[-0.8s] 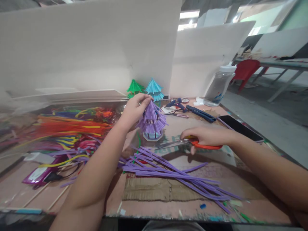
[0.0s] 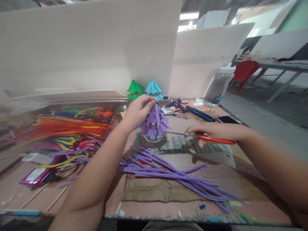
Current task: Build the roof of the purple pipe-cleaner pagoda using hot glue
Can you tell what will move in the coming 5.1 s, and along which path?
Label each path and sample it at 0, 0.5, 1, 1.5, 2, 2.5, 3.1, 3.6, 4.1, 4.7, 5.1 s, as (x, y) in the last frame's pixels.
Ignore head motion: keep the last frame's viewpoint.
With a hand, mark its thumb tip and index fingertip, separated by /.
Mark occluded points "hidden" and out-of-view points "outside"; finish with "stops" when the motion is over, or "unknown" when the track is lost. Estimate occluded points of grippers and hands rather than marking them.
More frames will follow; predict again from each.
large scissors with red and yellow handles: (196, 135) (192, 135) (189, 136) stops
left hand: (155, 101)/(157, 104) (161, 104)/(163, 107) stops
right hand: (196, 144)/(188, 139) (191, 144)/(187, 138) stops

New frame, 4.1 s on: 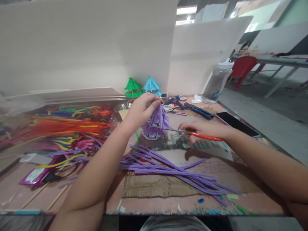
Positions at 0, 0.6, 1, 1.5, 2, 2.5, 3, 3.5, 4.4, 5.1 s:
large scissors with red and yellow handles: (187, 132) (187, 132) (186, 132) (182, 144) (178, 144) (178, 141) stops
left hand: (160, 101)/(162, 104) (160, 101)/(162, 105) (159, 101)/(161, 104) (152, 98)/(155, 100) (154, 99)/(155, 100) (154, 106)/(155, 101) (153, 100)/(152, 102) (154, 102)/(149, 102) stops
right hand: (186, 141)/(183, 137) (186, 143)/(182, 137) (187, 142)/(183, 138) (184, 152)/(180, 146) (182, 142)/(173, 138) (179, 125)/(180, 129) stops

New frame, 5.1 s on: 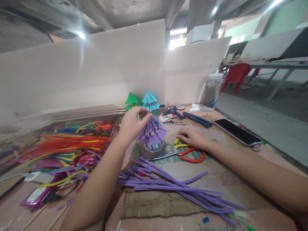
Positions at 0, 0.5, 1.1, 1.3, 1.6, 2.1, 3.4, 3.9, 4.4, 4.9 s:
small metal scissors: (176, 122) (176, 122) (176, 122) (176, 117) (175, 107) (165, 107) (162, 111) (162, 113) stops
left hand: (151, 115)/(148, 114) (149, 113)/(149, 111) (151, 119)/(151, 114) (150, 119)/(151, 114) (151, 120)/(152, 116) (151, 121)/(153, 116) (154, 121)/(155, 117) stops
right hand: (177, 136)/(178, 139) (179, 132)/(179, 135) (176, 123)/(173, 120) unknown

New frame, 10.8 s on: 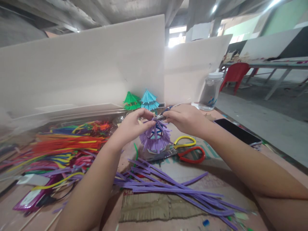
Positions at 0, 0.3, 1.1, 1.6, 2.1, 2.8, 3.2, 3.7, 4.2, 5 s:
purple pipe-cleaner pagoda: (155, 135) (155, 136) (156, 136) (156, 136) (157, 134) (158, 135) (151, 135) (151, 134) (151, 130) (155, 117)
left hand: (156, 122)/(153, 119) (156, 122)/(153, 119) (156, 122)/(153, 120) (156, 122)/(154, 119) (153, 121)/(154, 119) (155, 121)/(154, 119) (152, 118)/(151, 116) (149, 121)/(150, 115) (148, 113)/(146, 116) (142, 108)/(138, 112)

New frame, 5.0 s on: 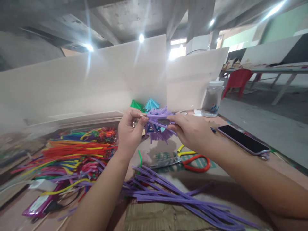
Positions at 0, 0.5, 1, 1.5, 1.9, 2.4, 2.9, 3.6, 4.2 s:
purple pipe-cleaner pagoda: (158, 124) (161, 125) (161, 127) (162, 130) stops
left hand: (147, 116)/(143, 120) (151, 120)/(149, 123) stops

